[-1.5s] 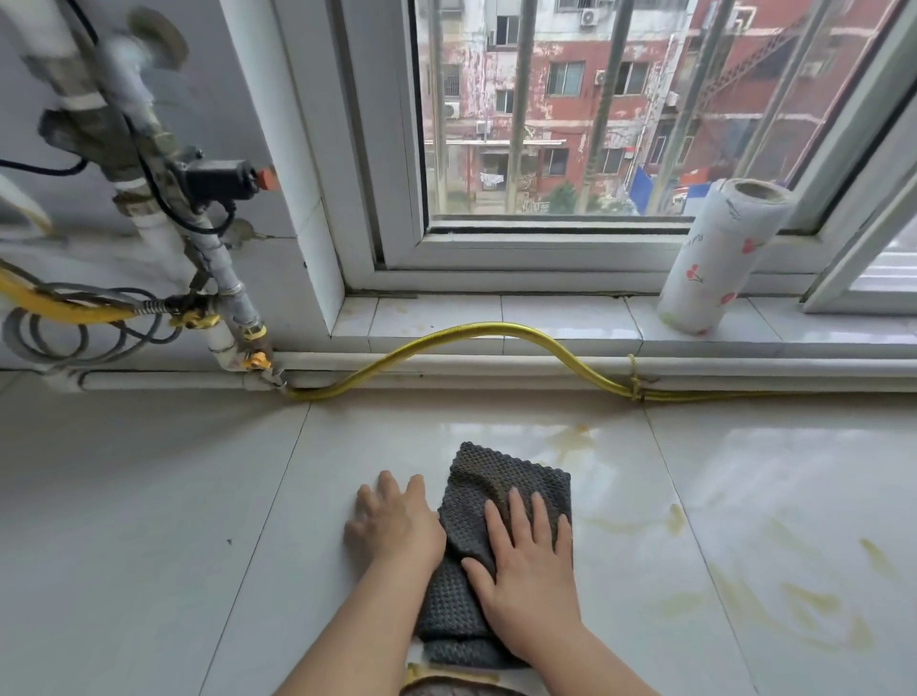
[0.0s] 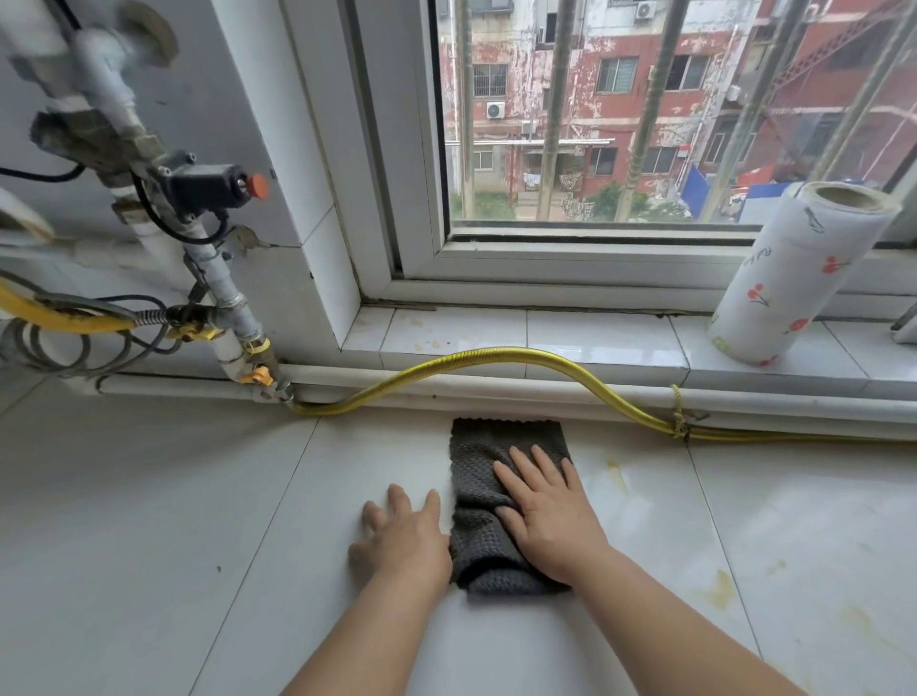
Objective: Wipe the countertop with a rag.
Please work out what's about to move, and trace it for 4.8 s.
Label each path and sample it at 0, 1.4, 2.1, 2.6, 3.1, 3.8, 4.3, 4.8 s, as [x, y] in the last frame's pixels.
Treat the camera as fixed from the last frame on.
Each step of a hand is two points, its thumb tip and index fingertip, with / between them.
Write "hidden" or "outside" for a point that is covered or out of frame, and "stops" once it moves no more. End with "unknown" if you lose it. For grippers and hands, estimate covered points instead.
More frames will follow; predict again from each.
dark gray textured rag: [507, 505] [529, 679] [544, 545] [609, 495] [600, 520] [639, 598] [649, 594] [619, 575]
left hand: [443, 527]/[434, 482] [426, 557]/[429, 520] [481, 496]/[483, 473] [478, 488]/[487, 458] [482, 498]/[484, 448] [500, 550]/[509, 495] unknown
right hand: [498, 501]/[498, 455] outside/[538, 671] [528, 539]/[535, 491] [595, 469]/[610, 432] [588, 511]/[600, 483] [623, 592]/[642, 523] [611, 599]/[618, 553] [479, 616]/[486, 585]

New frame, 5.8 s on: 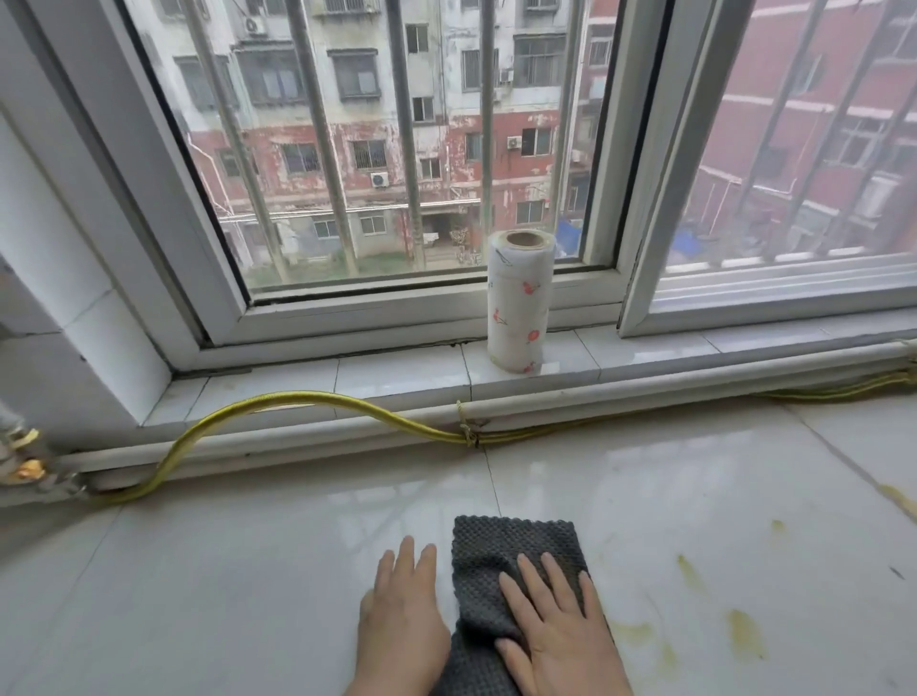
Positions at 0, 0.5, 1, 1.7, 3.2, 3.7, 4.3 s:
dark gray textured rag: [513, 610] [530, 573] [539, 541] [556, 493] [566, 626] [585, 684] [641, 667]
left hand: [419, 593]/[423, 526] [429, 583]/[430, 537] [488, 540]/[503, 499] [519, 493]/[522, 450] [500, 654]/[515, 578] [436, 675]/[455, 657] [450, 650]/[455, 632]
right hand: [498, 644]/[506, 594] [518, 591]/[523, 565] [519, 547]/[530, 533] [535, 485]/[544, 454] [537, 623]/[541, 555] [562, 691]/[567, 609] [633, 670]/[627, 594]

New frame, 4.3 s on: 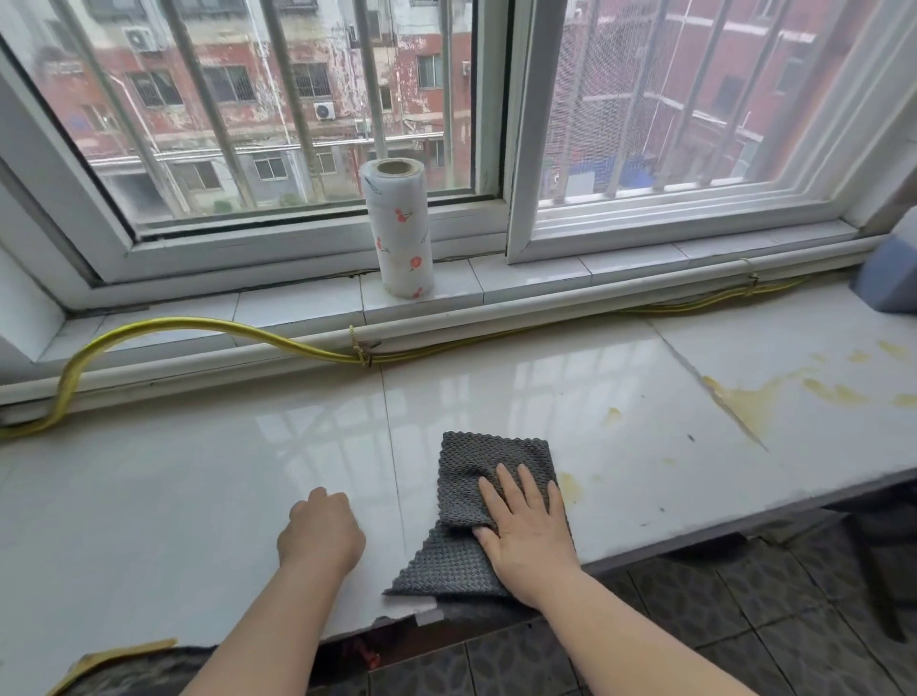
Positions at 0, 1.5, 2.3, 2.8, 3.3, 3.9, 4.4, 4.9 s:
dark gray textured rag: [484, 519] [607, 397] [600, 365] [646, 387] [637, 464] [695, 477] [734, 437] [698, 391]
left hand: [327, 518]/[338, 509] [525, 399]/[511, 377] [512, 378]/[508, 358] [548, 415]/[536, 404] [568, 455]/[544, 437] [598, 479]/[570, 456] [663, 417]/[633, 398] [659, 419]/[631, 407]
right hand: [476, 522]/[482, 470] [598, 388]/[602, 360] [590, 351]/[592, 329] [635, 381]/[628, 354] [626, 468]/[606, 425] [692, 478]/[667, 435] [730, 428]/[698, 394] [690, 385]/[667, 357]

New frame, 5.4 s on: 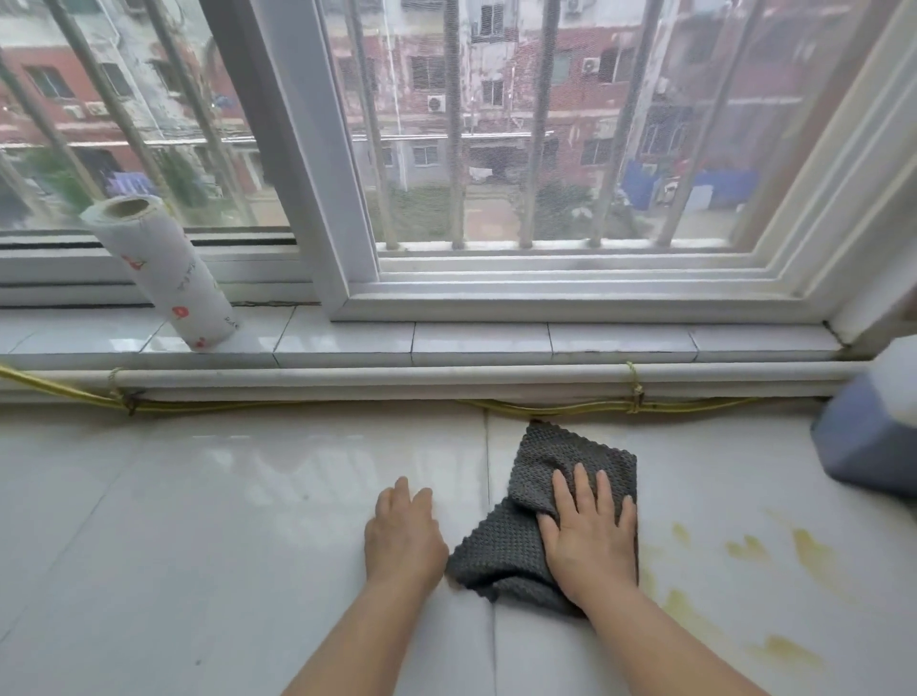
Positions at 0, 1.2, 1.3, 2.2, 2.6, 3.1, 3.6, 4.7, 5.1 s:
dark gray textured rag: [553, 519] [630, 497] [664, 504] [737, 501] [819, 556] [845, 656] [622, 626] outside outside
left hand: [426, 512]/[424, 480] [513, 487]/[511, 468] [542, 488]/[539, 461] [632, 508]/[628, 493] [667, 515]/[671, 493] [627, 535]/[637, 509] [501, 561]/[511, 543] outside outside
right hand: [539, 506]/[557, 463] [619, 476]/[636, 441] [653, 485]/[669, 449] [727, 482]/[742, 447] [814, 540]/[838, 505] [830, 637]/[885, 615] [602, 607]/[645, 564] outside/[477, 645] outside/[278, 678]

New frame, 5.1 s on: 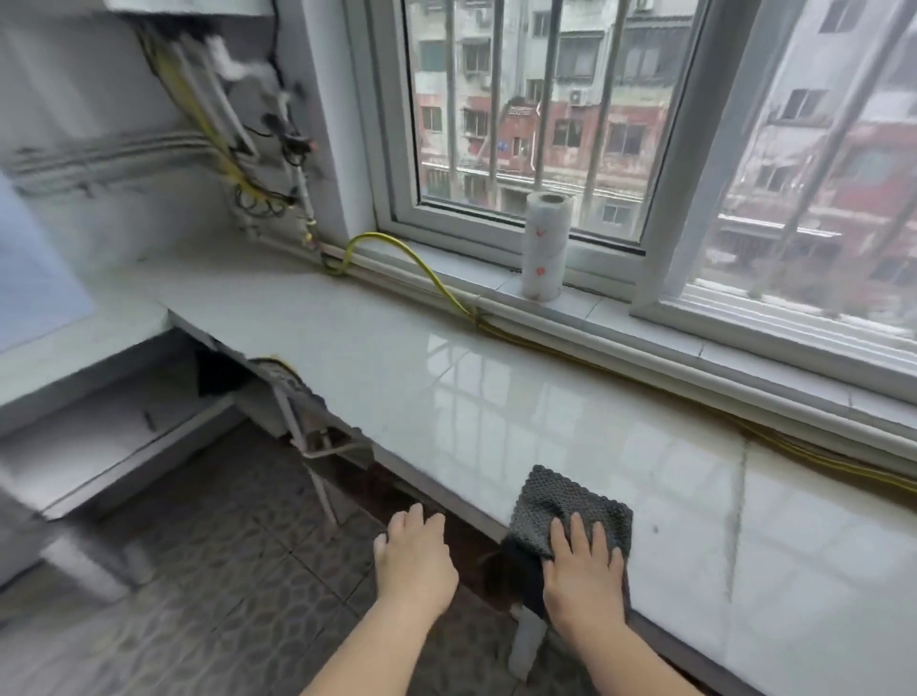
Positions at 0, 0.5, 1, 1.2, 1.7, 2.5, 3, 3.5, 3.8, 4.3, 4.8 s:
dark gray textured rag: [567, 542] [321, 532] [168, 464] [122, 414] [108, 394] [8, 359] [11, 331] [34, 346] [28, 341] [54, 332] [54, 332]
left hand: [440, 534]/[440, 503] [263, 508]/[267, 480] [159, 464]/[151, 446] [102, 405]/[107, 414] [86, 380]/[57, 396] outside outside [19, 355]/[18, 353] [49, 337]/[41, 330] [151, 322]/[157, 312] [272, 328]/[285, 321]
right hand: [546, 551]/[556, 512] [346, 489]/[349, 500] [153, 425]/[190, 447] [96, 435]/[148, 402] [146, 387]/[139, 390] [81, 324]/[89, 331] [65, 305]/[76, 303] [67, 343]/[73, 339] [111, 322]/[118, 315] [226, 325]/[238, 319] [339, 338]/[350, 334]

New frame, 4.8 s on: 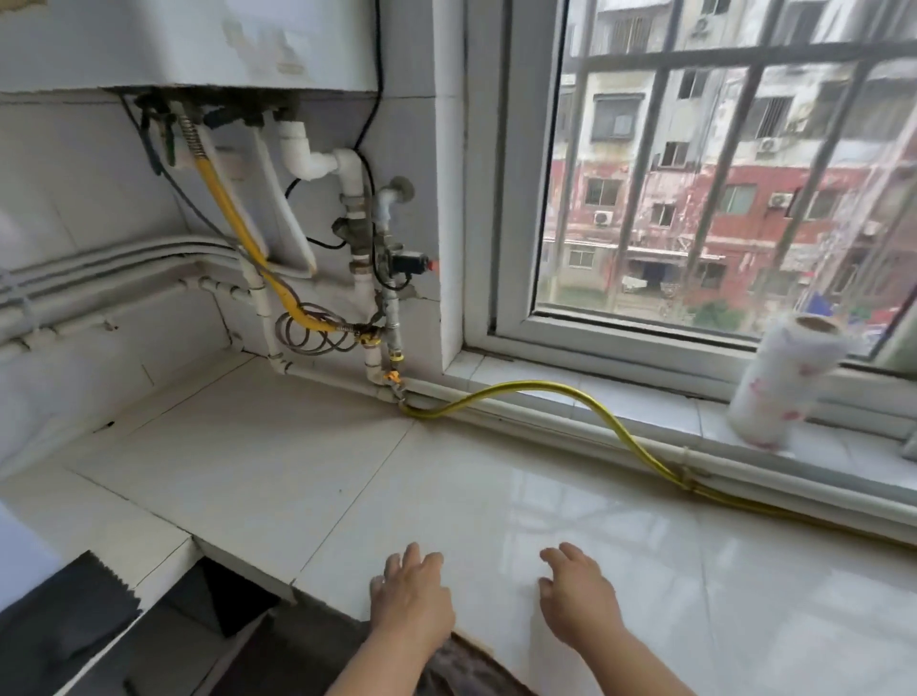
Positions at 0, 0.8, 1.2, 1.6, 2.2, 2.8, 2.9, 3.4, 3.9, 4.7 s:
left hand: [439, 578]/[438, 549] [653, 526]/[628, 475] [679, 429]/[627, 388] [683, 467]/[622, 432] [690, 496]/[648, 448] [906, 664]/[880, 605] outside outside outside outside
right hand: [544, 570]/[540, 546] [756, 618]/[745, 586] [751, 574]/[746, 551] [723, 551]/[719, 538] [761, 582]/[760, 567] outside outside outside outside outside

